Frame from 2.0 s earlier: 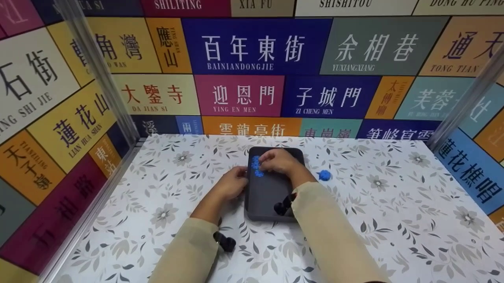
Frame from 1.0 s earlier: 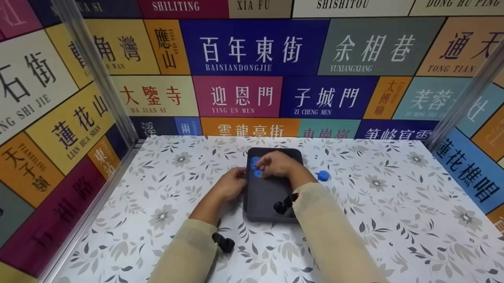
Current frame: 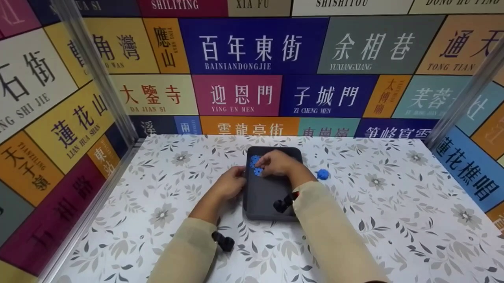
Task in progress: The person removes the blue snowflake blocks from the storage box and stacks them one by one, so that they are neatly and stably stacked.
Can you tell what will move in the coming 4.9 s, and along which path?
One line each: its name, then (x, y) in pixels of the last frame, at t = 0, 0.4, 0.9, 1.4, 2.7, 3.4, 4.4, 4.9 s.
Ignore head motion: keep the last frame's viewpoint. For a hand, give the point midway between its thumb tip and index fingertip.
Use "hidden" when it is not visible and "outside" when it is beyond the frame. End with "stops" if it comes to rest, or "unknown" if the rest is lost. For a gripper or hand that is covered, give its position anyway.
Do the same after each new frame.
blue snowflake block: (257, 171) (258, 171) (255, 163) (264, 142) (325, 164) (324, 170) stops
right hand: (264, 168) (264, 165) (262, 153) (272, 136) (331, 158) (332, 164) stops

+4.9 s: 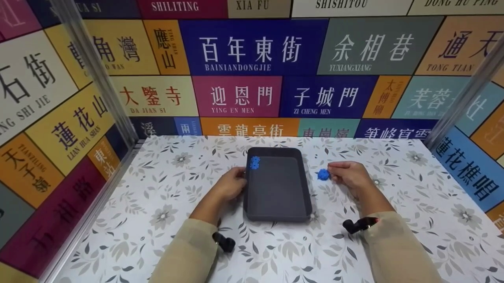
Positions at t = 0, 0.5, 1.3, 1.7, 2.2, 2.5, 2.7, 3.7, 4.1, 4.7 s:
right hand: (333, 163) (322, 155) (296, 148) (279, 137) (271, 141) (271, 146) (267, 150) (259, 160) stops

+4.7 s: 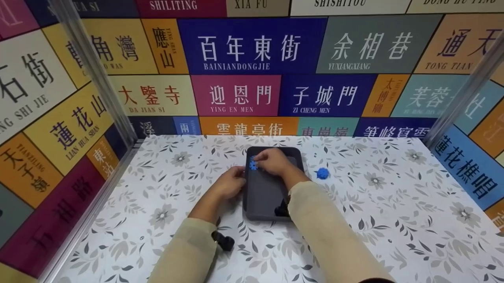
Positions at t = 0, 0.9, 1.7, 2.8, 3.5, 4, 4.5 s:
blue snowflake block: (253, 166) (259, 148) (304, 157) (324, 169) stops
right hand: (260, 158) (267, 141) (313, 150) (333, 163) (332, 164) (332, 164) (331, 156)

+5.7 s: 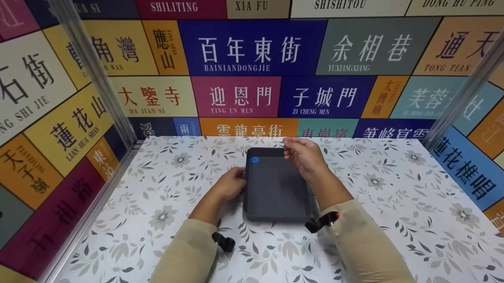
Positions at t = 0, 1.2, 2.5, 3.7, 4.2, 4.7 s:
right hand: (289, 138) (267, 147) (261, 155) (260, 159) (261, 157) (265, 154)

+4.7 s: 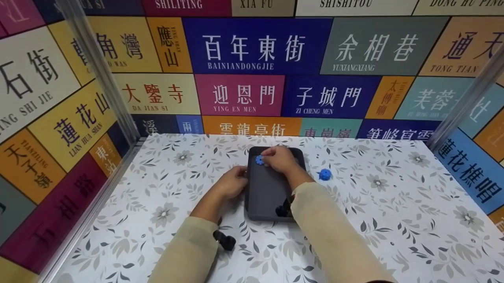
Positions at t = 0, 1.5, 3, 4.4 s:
blue snowflake block: (259, 160) (291, 147) (325, 171) (325, 172)
right hand: (267, 153) (300, 141) (335, 164) (333, 157)

